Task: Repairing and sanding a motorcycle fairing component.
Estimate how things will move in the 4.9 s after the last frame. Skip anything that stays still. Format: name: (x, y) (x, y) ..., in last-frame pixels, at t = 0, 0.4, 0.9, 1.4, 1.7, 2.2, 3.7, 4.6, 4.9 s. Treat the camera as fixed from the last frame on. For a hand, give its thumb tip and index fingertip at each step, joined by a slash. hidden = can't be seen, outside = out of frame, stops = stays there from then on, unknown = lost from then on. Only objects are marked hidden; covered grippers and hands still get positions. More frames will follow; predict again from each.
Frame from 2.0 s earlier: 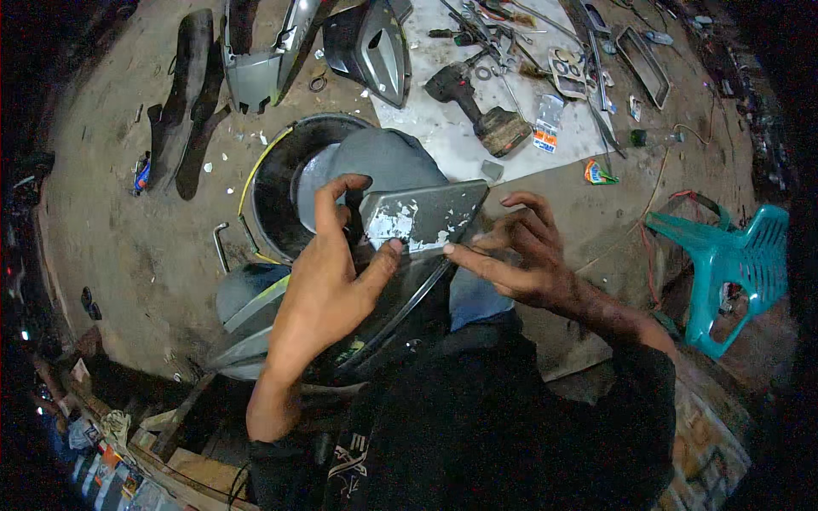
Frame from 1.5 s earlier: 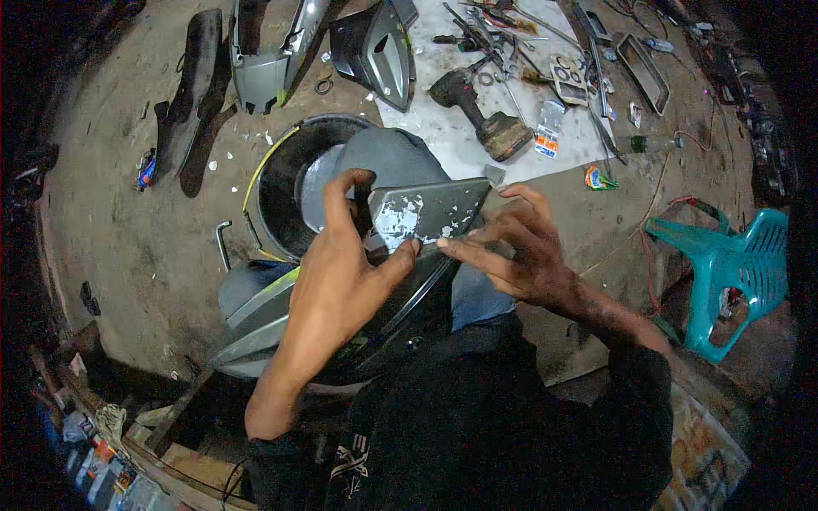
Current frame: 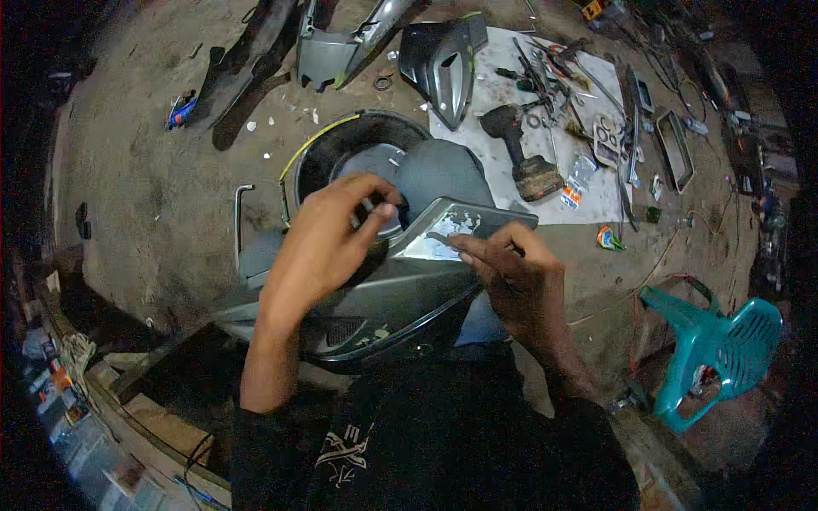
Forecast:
left hand: (390, 209)/(388, 202) (399, 212)/(401, 196) (386, 212)/(389, 194) (385, 212)/(390, 193) (376, 209)/(387, 191) (369, 216)/(383, 190) (358, 218)/(378, 187) (346, 199)/(357, 187) (341, 199)/(356, 186)
right hand: (471, 261)/(456, 238) (460, 250)/(454, 230) (463, 251)/(451, 232) (466, 245)/(452, 224) (460, 242)/(444, 222) (448, 257)/(426, 231) (447, 243)/(433, 220) (434, 244)/(428, 224) (416, 260)/(414, 243)

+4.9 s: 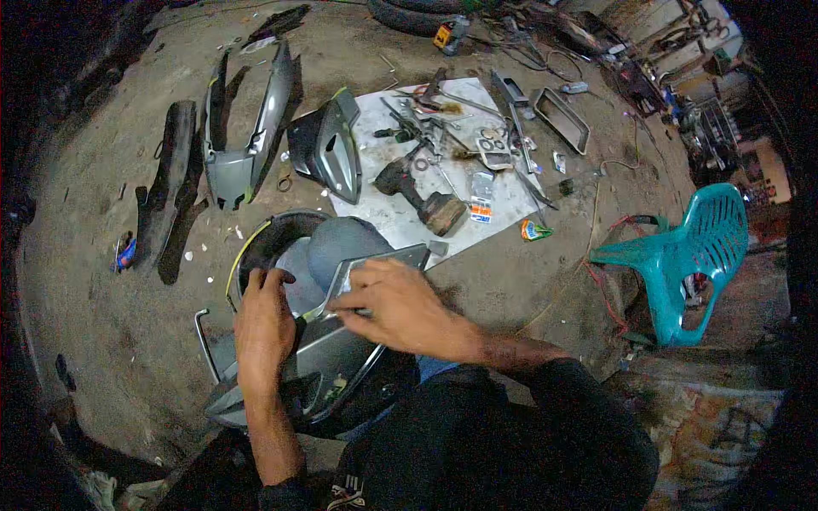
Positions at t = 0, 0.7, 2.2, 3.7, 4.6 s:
left hand: (275, 294)/(283, 279) (278, 293)/(285, 281) (290, 303)/(293, 274) (295, 305)/(294, 276) (297, 309)/(292, 275)
right hand: (346, 320)/(340, 307) (346, 316)/(340, 303) (359, 299)/(351, 285) (382, 295)/(354, 286) (382, 297)/(351, 286)

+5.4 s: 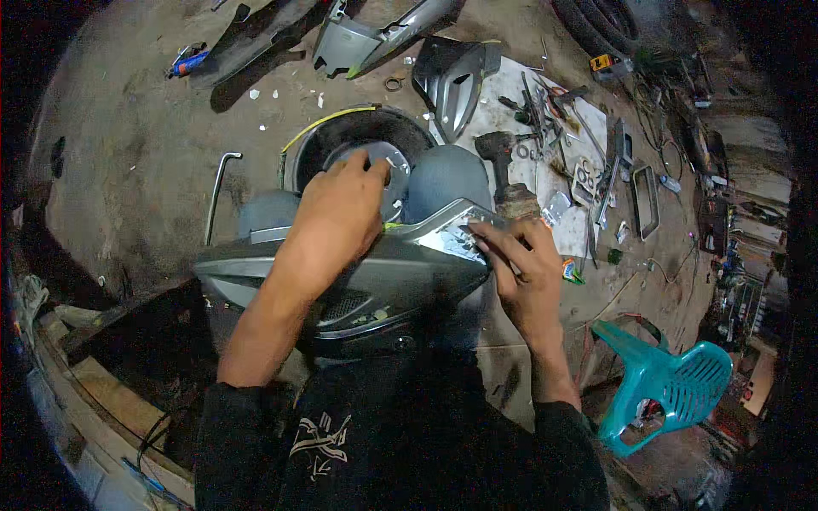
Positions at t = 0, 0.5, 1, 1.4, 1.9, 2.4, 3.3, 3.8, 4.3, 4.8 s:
right hand: (481, 250)/(476, 225) (479, 243)/(470, 220) (458, 246)/(449, 228) (454, 242)/(444, 227) (446, 245)/(438, 232) (437, 252)/(428, 238) (432, 251)/(428, 237) (469, 229)/(471, 219) (442, 251)/(447, 229) (437, 251)/(439, 233)

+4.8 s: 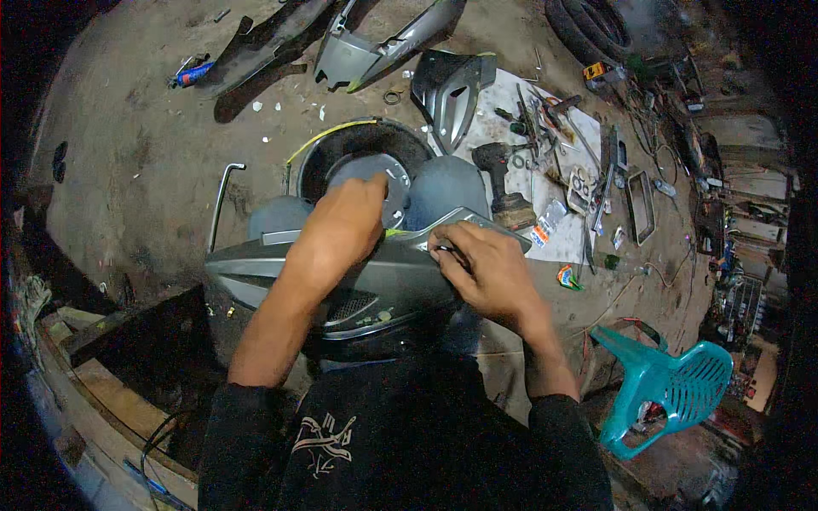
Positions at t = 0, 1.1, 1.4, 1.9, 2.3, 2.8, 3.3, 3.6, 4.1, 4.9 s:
right hand: (438, 257)/(439, 240) (449, 294)/(442, 249) (507, 276)/(523, 229) (484, 248)/(478, 239) (470, 250)/(469, 238) (460, 257)/(453, 243) (453, 260)/(440, 244) (450, 262)/(436, 246) (445, 256)/(444, 246) (447, 257)/(447, 246)

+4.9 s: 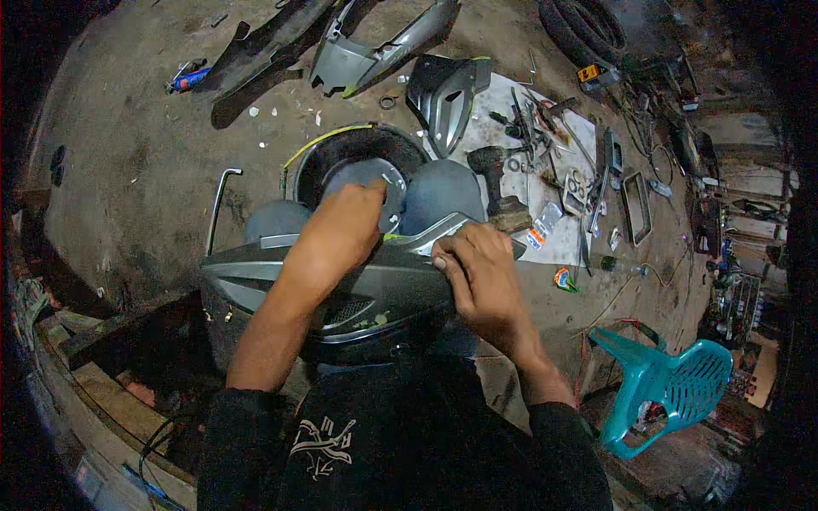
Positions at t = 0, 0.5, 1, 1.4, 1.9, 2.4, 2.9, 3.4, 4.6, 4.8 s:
right hand: (442, 260)/(442, 249) (564, 230)/(561, 211) (600, 258)/(600, 252) (500, 251)/(500, 233) (477, 248)/(476, 235) (459, 269)/(449, 252) (455, 274)/(440, 254) (445, 261)/(446, 251) (486, 266)/(491, 256) (453, 267)/(453, 253)

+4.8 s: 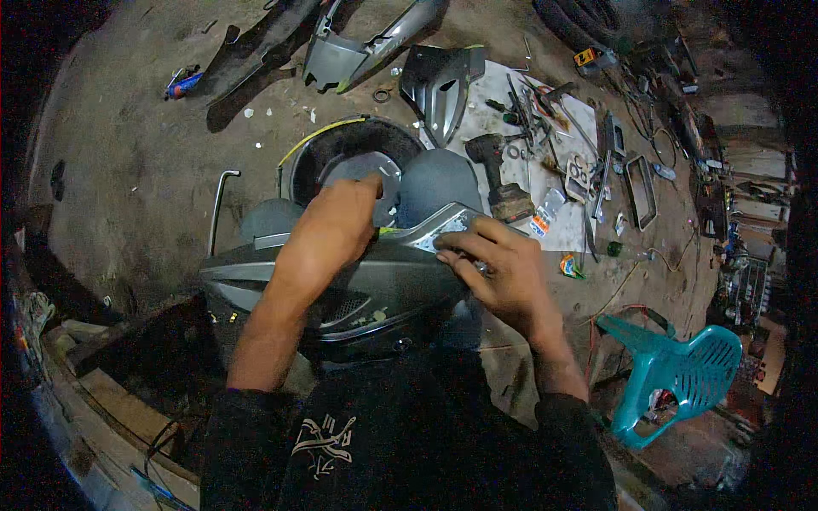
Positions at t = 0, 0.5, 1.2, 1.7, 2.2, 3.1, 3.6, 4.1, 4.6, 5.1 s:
right hand: (450, 257)/(449, 243) (450, 258)/(450, 243) (453, 289)/(447, 222) (440, 290)/(426, 214) (442, 286)/(423, 226) (444, 287)/(434, 222) (449, 283)/(445, 221) (569, 241)/(583, 213) (481, 311)/(479, 269) (500, 296)/(501, 274)

